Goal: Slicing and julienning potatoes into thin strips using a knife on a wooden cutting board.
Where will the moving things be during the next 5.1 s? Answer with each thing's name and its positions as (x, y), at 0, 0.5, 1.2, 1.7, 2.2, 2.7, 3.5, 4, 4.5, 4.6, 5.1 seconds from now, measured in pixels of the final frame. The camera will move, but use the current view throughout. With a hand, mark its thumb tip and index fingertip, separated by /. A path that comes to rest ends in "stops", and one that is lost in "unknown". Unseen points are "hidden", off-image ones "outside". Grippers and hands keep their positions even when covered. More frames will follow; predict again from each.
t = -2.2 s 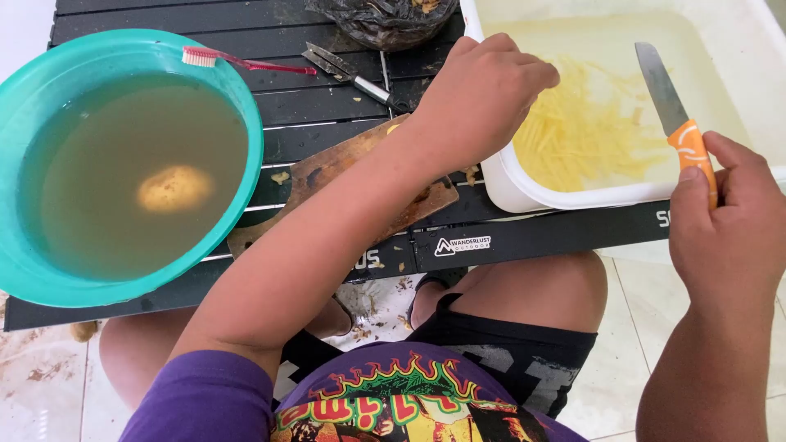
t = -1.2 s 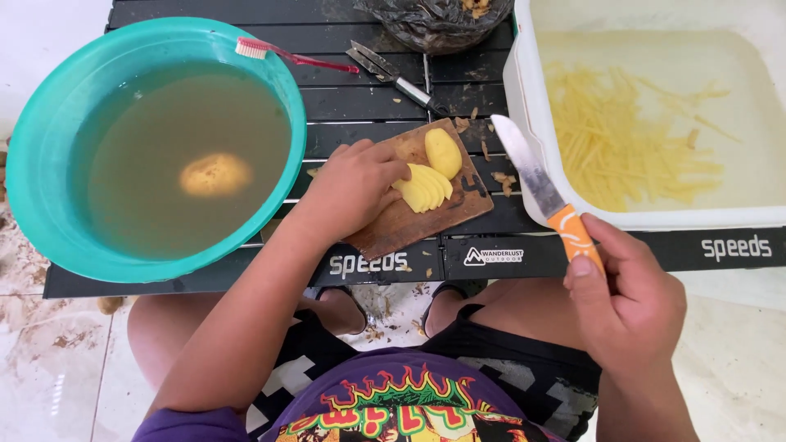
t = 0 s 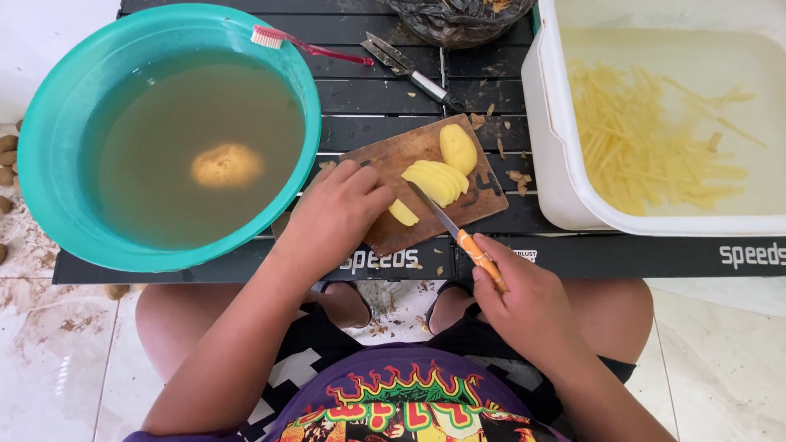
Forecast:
orange-handled knife: (457, 233) (425, 231) (418, 223) (421, 235) (452, 261) (427, 236) (419, 231) (416, 231) (420, 235) (425, 244) (449, 262)
left hand: (366, 200)/(376, 205) (400, 225)/(388, 204) (399, 227)/(386, 207) (400, 228)/(388, 204) (400, 228)/(387, 204) (399, 226)/(386, 210) stops
right hand: (480, 273)/(479, 238) (444, 274)/(439, 240) (449, 274)/(434, 232) (455, 296)/(439, 251) (481, 312)/(476, 268) (456, 282)/(442, 246) (445, 274)/(432, 241) (441, 279)/(428, 244) (447, 291)/(435, 245) (454, 298)/(440, 259) (473, 311)/(471, 270)

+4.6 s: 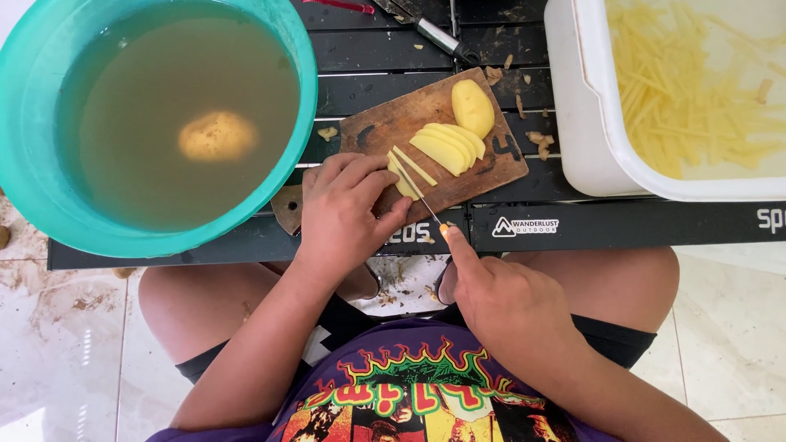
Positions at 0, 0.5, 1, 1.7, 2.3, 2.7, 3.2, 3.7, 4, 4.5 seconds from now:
orange-handled knife: (435, 217) (460, 236) (445, 204) (429, 211) (430, 209) (429, 210) (424, 201) (421, 212) (419, 208) (437, 204)
left hand: (404, 196)/(394, 180) (402, 196)/(392, 184) (403, 194)/(393, 183) (402, 194)/(392, 182) (400, 197)/(392, 185) (400, 195)/(391, 184) (401, 193)/(392, 187) (398, 198)/(383, 182) (400, 202)/(386, 166) (398, 199)/(387, 168)
right hand: (467, 274)/(451, 233) (487, 286)/(484, 243) (468, 253)/(466, 215) (453, 260)/(445, 220) (452, 260)/(444, 219) (452, 261)/(444, 220) (443, 255)/(437, 211) (449, 259)/(435, 223) (455, 250)/(433, 219) (460, 248)/(451, 209)

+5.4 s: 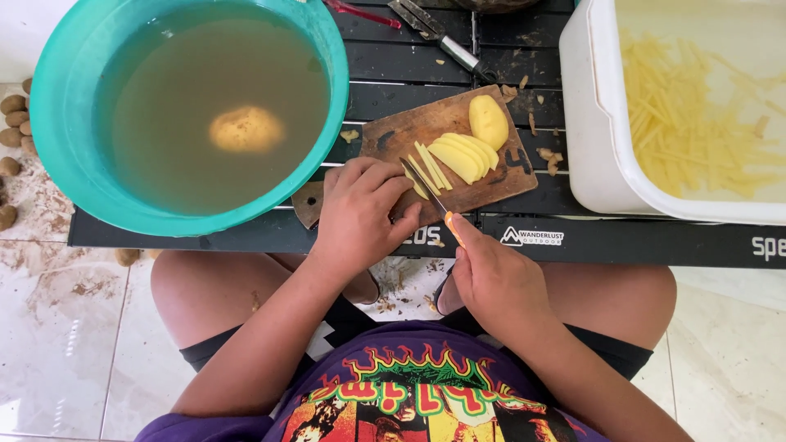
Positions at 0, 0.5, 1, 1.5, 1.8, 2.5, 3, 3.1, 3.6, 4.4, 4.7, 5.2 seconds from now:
orange-handled knife: (442, 209) (443, 208) (443, 210) (441, 208) (442, 208) (437, 222) (442, 218) (460, 213) (485, 202) stops
left hand: (416, 199)/(411, 185) (417, 199)/(411, 185) (417, 199)/(411, 185) (416, 200)/(411, 185) (416, 199)/(411, 185) (417, 199)/(408, 184) (413, 203)/(415, 166) (411, 202)/(403, 174) (416, 201)/(412, 188) (415, 200)/(414, 183) (415, 198)/(415, 169) (414, 172)/(422, 147)
right hand: (461, 248)/(455, 213) (460, 249)/(455, 215) (458, 249)/(452, 216) (460, 251)/(453, 218) (459, 252)/(452, 218) (459, 266)/(447, 232) (461, 257)/(452, 221) (479, 256)/(476, 219) (520, 226)/(506, 203) (515, 214)/(491, 198) (502, 219)/(496, 199) (500, 218)/(505, 197)

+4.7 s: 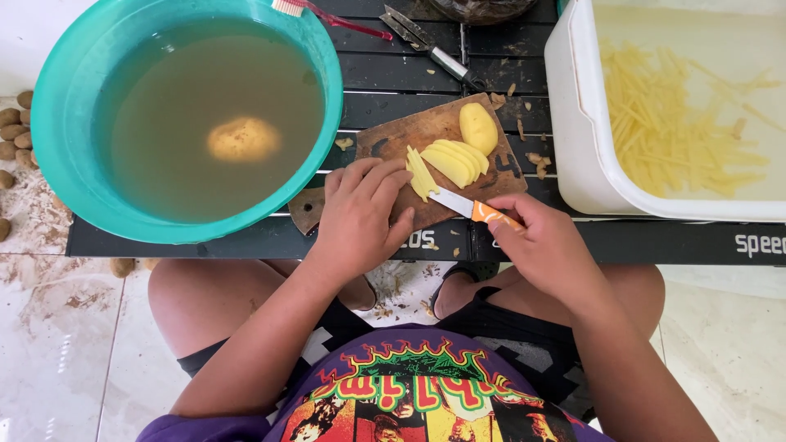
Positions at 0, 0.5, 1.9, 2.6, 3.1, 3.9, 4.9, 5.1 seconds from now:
orange-handled knife: (473, 210) (476, 208) (559, 195) outside (532, 185) (466, 203) (439, 205) (438, 205)
potato slice cut into strips: (420, 174) (425, 179) (510, 141) hidden hidden hidden hidden hidden
potato slice cut into strips: hidden hidden (440, 170) (440, 170) (452, 172) (418, 182) stops
left hand: (409, 206)/(409, 178) (408, 181)/(415, 157) (402, 190)/(401, 153) (406, 196)/(404, 162) (441, 171)/(448, 161) (399, 195)/(405, 187) (421, 202)/(405, 188) (421, 202)/(405, 188)
right hand: (494, 225)/(488, 205) (493, 224)/(497, 203) (586, 229)/(595, 199) outside (555, 224)/(562, 196) (485, 234)/(483, 212) (456, 245)/(452, 213) (454, 245)/(450, 212)

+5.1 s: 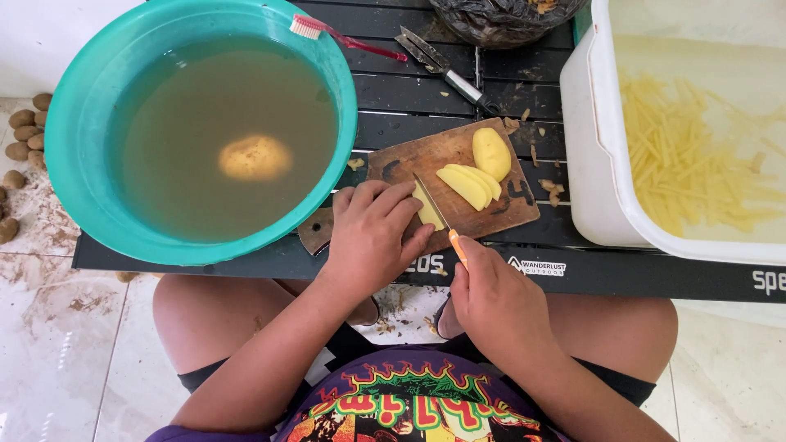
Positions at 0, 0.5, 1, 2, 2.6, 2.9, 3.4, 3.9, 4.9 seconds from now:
orange-handled knife: (448, 228) (446, 228) (448, 223) (465, 243) (447, 233) stops
right hand: (462, 270)/(460, 236) (460, 270)/(457, 237) (460, 262)/(458, 232) (480, 283)/(481, 252) (461, 276)/(457, 242) (457, 279)/(454, 246) (457, 279)/(454, 245) stops

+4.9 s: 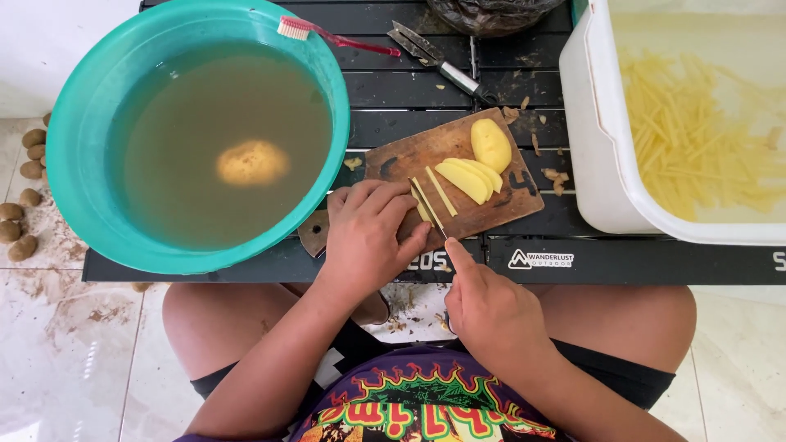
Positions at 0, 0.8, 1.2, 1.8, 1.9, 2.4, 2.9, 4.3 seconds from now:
orange-handled knife: (442, 232) (439, 228) (442, 230) (429, 232) (434, 235) (471, 228) (490, 221) (712, 211)
potato slice cut into strips: (425, 203) (425, 202) (427, 202) (424, 204) (425, 204) (424, 204) (424, 204) (661, 106)
left hand: (425, 222)/(413, 205) (424, 218)/(416, 205) (425, 221)/(414, 203) (414, 224)/(419, 203) (415, 228)/(420, 201) (422, 229)/(429, 197) (415, 224)/(409, 210) (413, 226)/(403, 197)
right hand: (461, 282)/(454, 244) (454, 282)/(445, 238) (456, 281)/(449, 240) (455, 283)/(436, 246) (455, 279)/(442, 241) (492, 265)/(486, 228) (513, 250)/(510, 221) (737, 261)/(746, 220)

